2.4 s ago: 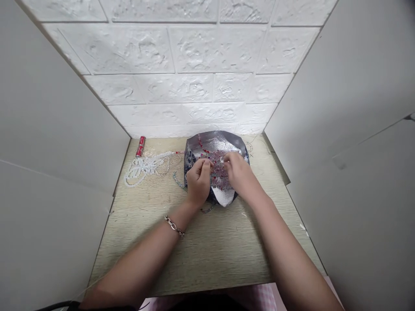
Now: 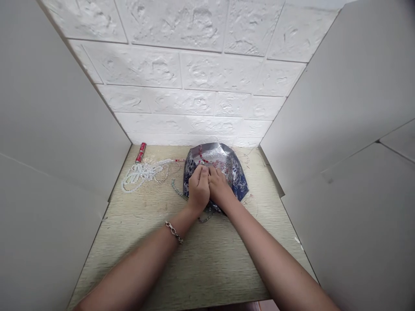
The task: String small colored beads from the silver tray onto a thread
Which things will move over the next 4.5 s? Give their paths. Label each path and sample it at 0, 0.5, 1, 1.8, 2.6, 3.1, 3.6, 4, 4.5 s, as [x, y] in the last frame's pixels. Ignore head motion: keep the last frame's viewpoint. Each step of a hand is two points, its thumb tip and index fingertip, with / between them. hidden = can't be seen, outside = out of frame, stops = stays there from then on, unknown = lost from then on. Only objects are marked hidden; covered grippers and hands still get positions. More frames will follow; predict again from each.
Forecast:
right hand: [203, 178]/[200, 172] [205, 175]/[204, 180] [208, 171]/[207, 175] [236, 153]/[226, 149] [218, 179]/[213, 175] [228, 187]/[219, 178] [224, 178]/[220, 181] [229, 173]/[224, 172] [220, 182]/[213, 185]

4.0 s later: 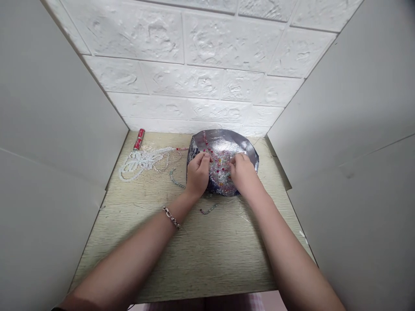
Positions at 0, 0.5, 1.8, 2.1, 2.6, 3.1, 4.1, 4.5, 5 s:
left hand: [208, 154]/[211, 164] [209, 156]/[211, 165] [220, 160]/[222, 167] [221, 162]/[223, 169] [221, 162]/[225, 168] stops
right hand: [233, 164]/[227, 162] [223, 173]/[215, 175] [224, 157]/[226, 155] stops

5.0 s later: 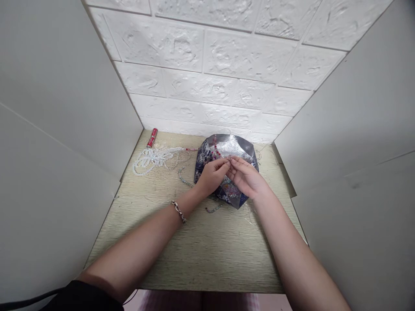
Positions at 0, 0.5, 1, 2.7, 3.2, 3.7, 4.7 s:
left hand: [231, 164]/[234, 171] [230, 165]/[232, 172] [230, 164]/[232, 172] [229, 161]/[229, 168] [225, 159]/[226, 166] [223, 160]/[224, 166] [219, 158]/[220, 165]
right hand: [231, 160]/[233, 159] [231, 159]/[233, 158] [231, 159]/[233, 158] [243, 153]/[240, 153] unknown

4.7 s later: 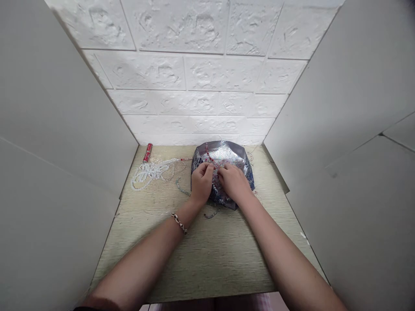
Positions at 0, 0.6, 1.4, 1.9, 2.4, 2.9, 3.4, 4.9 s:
left hand: [212, 165]/[214, 172] [213, 164]/[215, 171] [214, 166]/[215, 173] [216, 166]/[217, 172] [217, 166]/[219, 172] [218, 167]/[220, 172] [223, 170]/[227, 171] [222, 169]/[226, 171]
right hand: [221, 174]/[220, 177] [217, 175]/[215, 177] [221, 170]/[218, 172] [231, 160]/[227, 166] [224, 166]/[224, 172] [224, 163]/[222, 168] [225, 163]/[224, 165] [224, 162]/[224, 164]

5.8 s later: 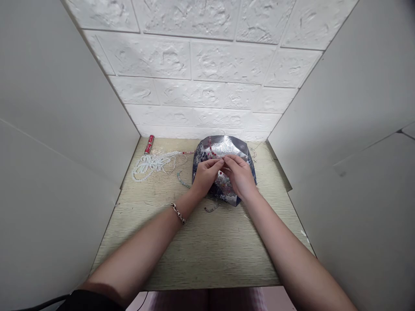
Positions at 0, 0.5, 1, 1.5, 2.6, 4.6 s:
left hand: [225, 161]/[227, 165] [225, 160]/[223, 166] [224, 160]/[221, 164] [223, 160]/[219, 165] [212, 153]/[212, 157] [205, 154]/[204, 157]
right hand: [225, 158]/[224, 158] [226, 159]/[222, 159] [225, 158]/[222, 158] [224, 159]/[221, 160] [228, 173]/[220, 174] [225, 182]/[214, 174]

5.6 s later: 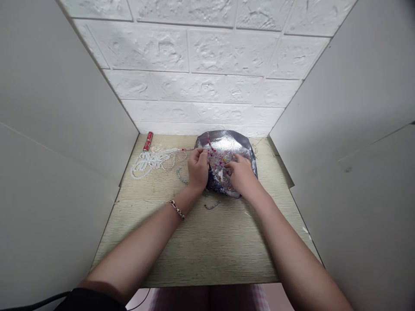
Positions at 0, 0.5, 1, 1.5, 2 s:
right hand: [235, 175]/[225, 167] [235, 175]/[224, 166] [231, 182]/[218, 180] [234, 179]/[226, 185] [237, 175]/[228, 180]

